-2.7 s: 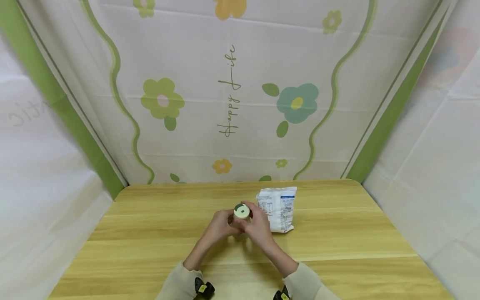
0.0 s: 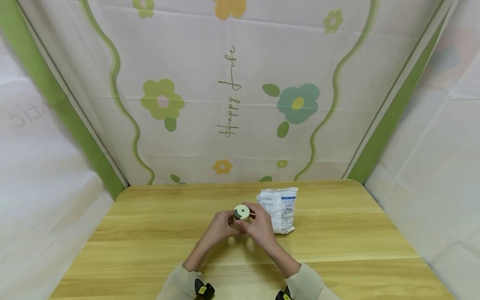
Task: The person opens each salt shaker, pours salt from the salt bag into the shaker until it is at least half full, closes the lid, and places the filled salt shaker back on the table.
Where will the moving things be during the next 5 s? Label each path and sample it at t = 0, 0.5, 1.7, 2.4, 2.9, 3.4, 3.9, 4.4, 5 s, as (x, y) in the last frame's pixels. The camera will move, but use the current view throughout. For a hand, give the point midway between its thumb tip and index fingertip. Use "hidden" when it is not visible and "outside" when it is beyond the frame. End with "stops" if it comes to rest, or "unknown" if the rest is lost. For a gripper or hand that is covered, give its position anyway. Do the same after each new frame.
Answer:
pale green and gray shaker lid: (241, 212) (242, 212) (242, 213) (242, 213) (242, 212) (243, 211) (245, 212) (251, 217) (260, 230)
right hand: (238, 214) (238, 214) (238, 215) (238, 215) (237, 214) (238, 212) (240, 214) (246, 221) (255, 233)

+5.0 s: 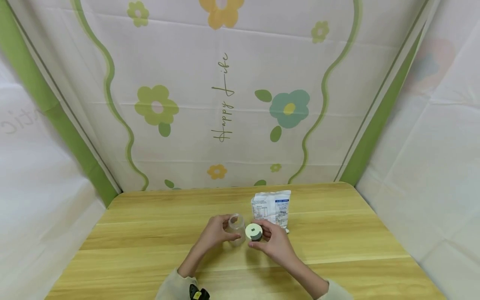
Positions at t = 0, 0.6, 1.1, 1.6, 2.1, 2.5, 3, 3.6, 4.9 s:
pale green and gray shaker lid: (254, 232) (256, 240) (255, 248) (255, 254) (253, 257) stops
right hand: (249, 236) (252, 244) (250, 254) (249, 260) (249, 264) (250, 265) (251, 262) (269, 240) (287, 223)

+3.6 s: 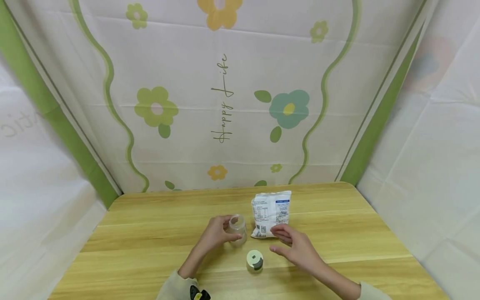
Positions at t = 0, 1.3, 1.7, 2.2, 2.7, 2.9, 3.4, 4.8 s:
right hand: (270, 241) (288, 224) (282, 221) (275, 225) (273, 228) (273, 227) (272, 232) (275, 225)

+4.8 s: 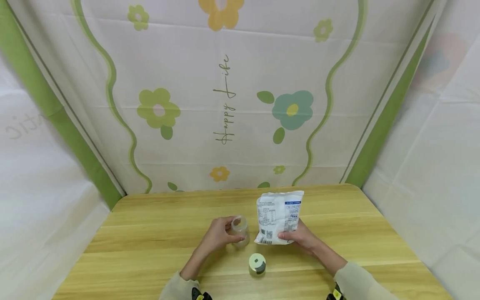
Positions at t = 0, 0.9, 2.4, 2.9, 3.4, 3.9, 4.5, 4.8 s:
white and blue salt bag: (278, 217) (276, 217) (271, 214) (269, 214) stops

